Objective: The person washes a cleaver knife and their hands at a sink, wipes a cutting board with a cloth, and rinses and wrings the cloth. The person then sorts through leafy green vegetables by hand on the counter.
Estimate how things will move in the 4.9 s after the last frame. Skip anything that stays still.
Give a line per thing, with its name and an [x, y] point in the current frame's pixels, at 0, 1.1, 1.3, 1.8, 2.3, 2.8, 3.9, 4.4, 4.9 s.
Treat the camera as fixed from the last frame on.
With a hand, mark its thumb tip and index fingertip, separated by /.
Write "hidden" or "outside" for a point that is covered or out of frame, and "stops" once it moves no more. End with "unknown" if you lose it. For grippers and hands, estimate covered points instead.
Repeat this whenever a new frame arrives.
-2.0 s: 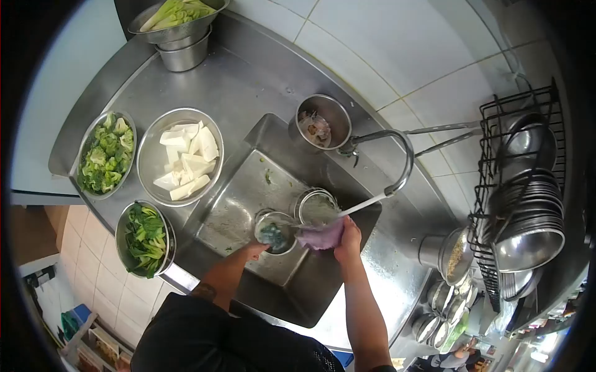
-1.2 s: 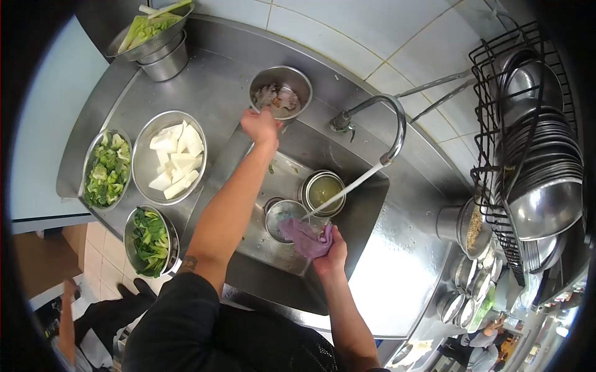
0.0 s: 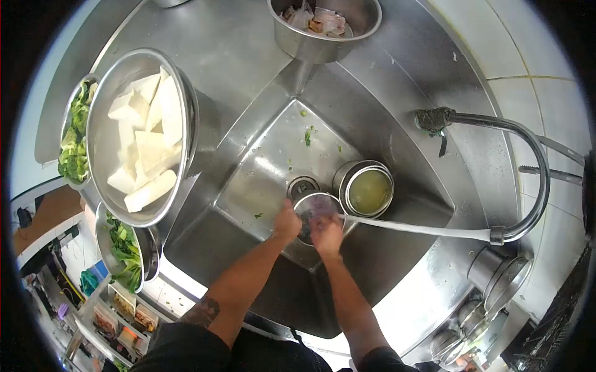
purple cloth: [321, 211] [318, 214] [327, 219] [325, 213] [328, 219] [327, 216] [332, 313] [308, 300] [311, 271]
steel washing bowl: [318, 219] [320, 221] [321, 224] [321, 222] [320, 224] [320, 224] [292, 106] [249, 72] [203, 42]
blue-green scouring pad: hidden hidden hidden hidden hidden hidden [293, 119] [250, 82] [196, 51]
left hand: [295, 214]/[290, 204] [300, 223]/[296, 222] [299, 224]/[295, 224] [301, 226]/[299, 224] [304, 230]/[301, 228] [299, 233]/[298, 231] [279, 171]/[281, 155] [246, 122]/[252, 118] [316, 244]/[314, 248]
right hand: [310, 220]/[314, 218] [309, 227]/[310, 225] [307, 222]/[313, 220] [313, 223]/[316, 219] [307, 219]/[312, 219] [318, 212]/[325, 210] [374, 312]/[372, 305] [335, 294]/[330, 292] [331, 283]/[329, 283]

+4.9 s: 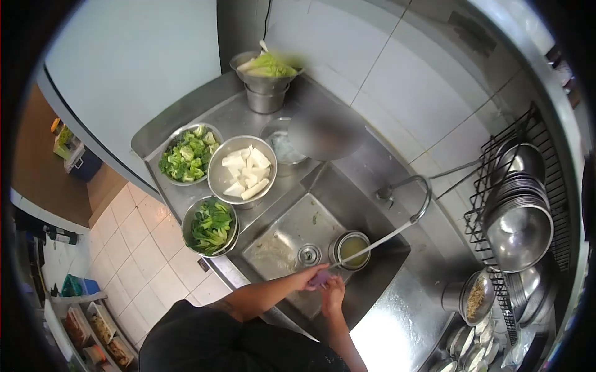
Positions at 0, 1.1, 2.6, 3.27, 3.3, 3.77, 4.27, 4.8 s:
purple cloth: [320, 278] [319, 277] [337, 262] [331, 258] [330, 260] [345, 276] [344, 258] [354, 274]
left hand: [323, 263]/[321, 271] [318, 263]/[315, 267] [344, 252]/[347, 260] [337, 247]/[341, 253] [336, 253]/[339, 258] [367, 259]/[361, 264] [347, 235]/[351, 245] [369, 265]/[369, 271]
right hand: [334, 278]/[333, 278] [327, 266]/[326, 275] [350, 247]/[348, 250] [339, 240]/[338, 245] [343, 242]/[341, 248] [351, 266]/[351, 261] [364, 248]/[362, 246] [365, 260]/[364, 266]

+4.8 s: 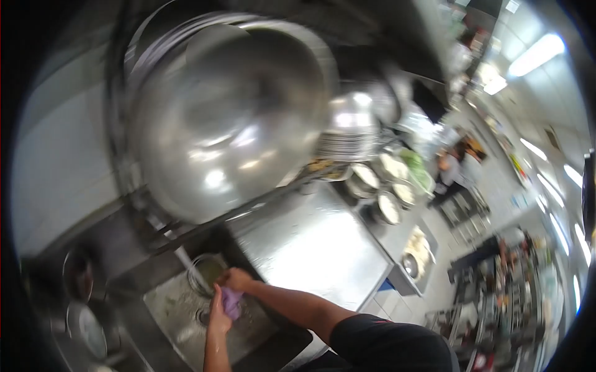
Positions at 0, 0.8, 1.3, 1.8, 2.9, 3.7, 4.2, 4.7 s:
purple cloth: [230, 300] [206, 294] [226, 292] [197, 310] [216, 291] [212, 306] [213, 302] [261, 344]
left hand: [222, 288]/[229, 288] [199, 286]/[207, 283] [216, 275]/[222, 276] [197, 291]/[206, 287] [199, 298]/[200, 283] [197, 307]/[206, 304] [152, 224]/[172, 233] [253, 345]/[233, 324]
right hand: [218, 279]/[225, 278] [184, 303]/[192, 306] [222, 266]/[212, 271] [187, 308]/[197, 313] [213, 264]/[206, 277] [204, 283]/[201, 282] [212, 285]/[206, 285] [251, 332]/[247, 333]

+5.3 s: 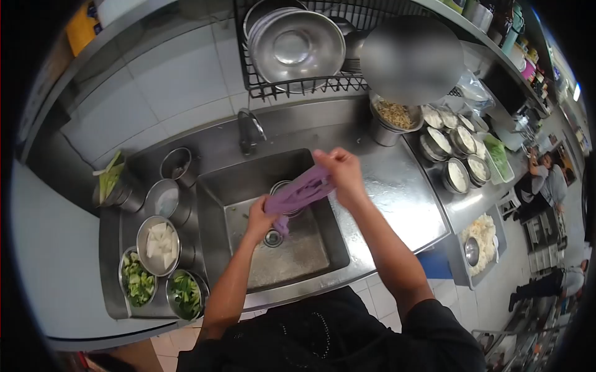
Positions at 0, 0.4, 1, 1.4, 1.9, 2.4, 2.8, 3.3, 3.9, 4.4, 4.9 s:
purple cloth: [298, 193] [287, 176] [268, 206] [283, 218] [271, 220] [268, 222] [265, 225] [290, 244] [296, 254] [314, 260] outside
left hand: [280, 214]/[279, 201] [289, 181]/[290, 157] [276, 207]/[263, 183] [270, 210]/[266, 200] [256, 216]/[258, 204] [259, 207]/[257, 206] [278, 221]/[271, 223] [288, 266]/[283, 244] [304, 251]/[302, 248] [324, 261]/[325, 270] outside
right hand: [318, 157]/[329, 166] [292, 219]/[297, 189] [278, 202]/[269, 190] [276, 217]/[272, 215] [262, 235]/[266, 226] [259, 202]/[255, 195] [266, 211]/[264, 205] [299, 259]/[303, 259] [309, 266]/[309, 255] outside outside

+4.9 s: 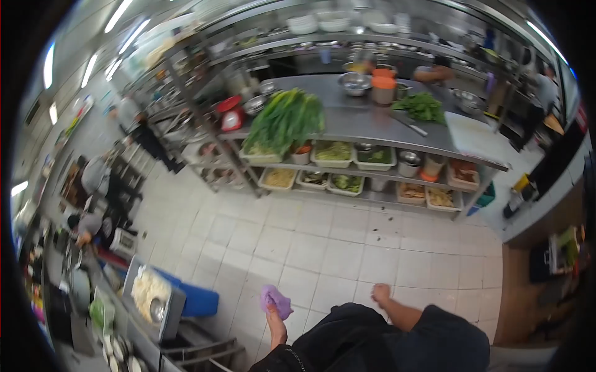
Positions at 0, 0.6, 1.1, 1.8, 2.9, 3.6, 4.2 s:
purple cloth: [276, 301] [324, 205] [361, 137] [389, 136] [393, 110] [370, 152] [373, 107]
left hand: [267, 305]/[275, 299] [319, 206]/[319, 206] [331, 131]/[336, 130] [386, 132]/[386, 130] [355, 91]/[359, 94] [343, 148]/[345, 146] [335, 91]/[336, 92]
right hand: [375, 285]/[373, 288] [339, 207]/[344, 202] [378, 146]/[383, 137] [404, 123]/[403, 121] [440, 102]/[436, 103] [409, 159]/[409, 158] [411, 119]/[410, 108]

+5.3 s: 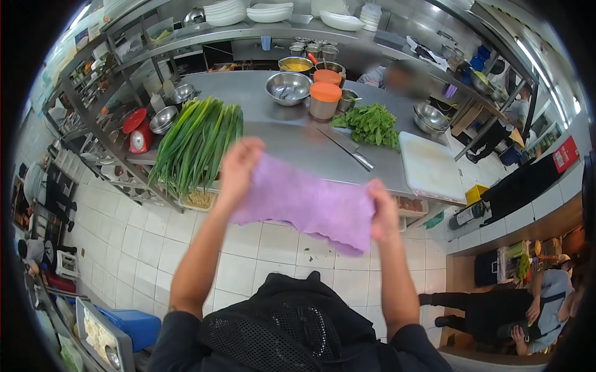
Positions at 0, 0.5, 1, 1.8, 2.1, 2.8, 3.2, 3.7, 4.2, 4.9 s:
purple cloth: [305, 205] [340, 253] [307, 126] [273, 104] [277, 104] [385, 152] [344, 128] [277, 111] [305, 115] [321, 89]
steel cleaver: [346, 147] [346, 147] [346, 147] [346, 147] [341, 141] [406, 150] [406, 156] [351, 140] [349, 133] [373, 137]
left hand: [262, 157]/[263, 152] [331, 252]/[337, 245] [280, 128]/[282, 119] [275, 132]/[283, 125] [282, 131]/[287, 120] [389, 181]/[397, 180] [330, 144]/[337, 137] [286, 127]/[276, 117] [301, 135]/[302, 124] [361, 117]/[357, 112]
right hand: [369, 191]/[368, 190] [350, 252]/[342, 236] [326, 134]/[322, 130] [308, 119]/[306, 114] [355, 147]/[354, 138] [394, 163]/[401, 160] [405, 175]/[411, 168] [362, 159]/[359, 149] [361, 154]/[356, 145] [429, 160]/[430, 161]

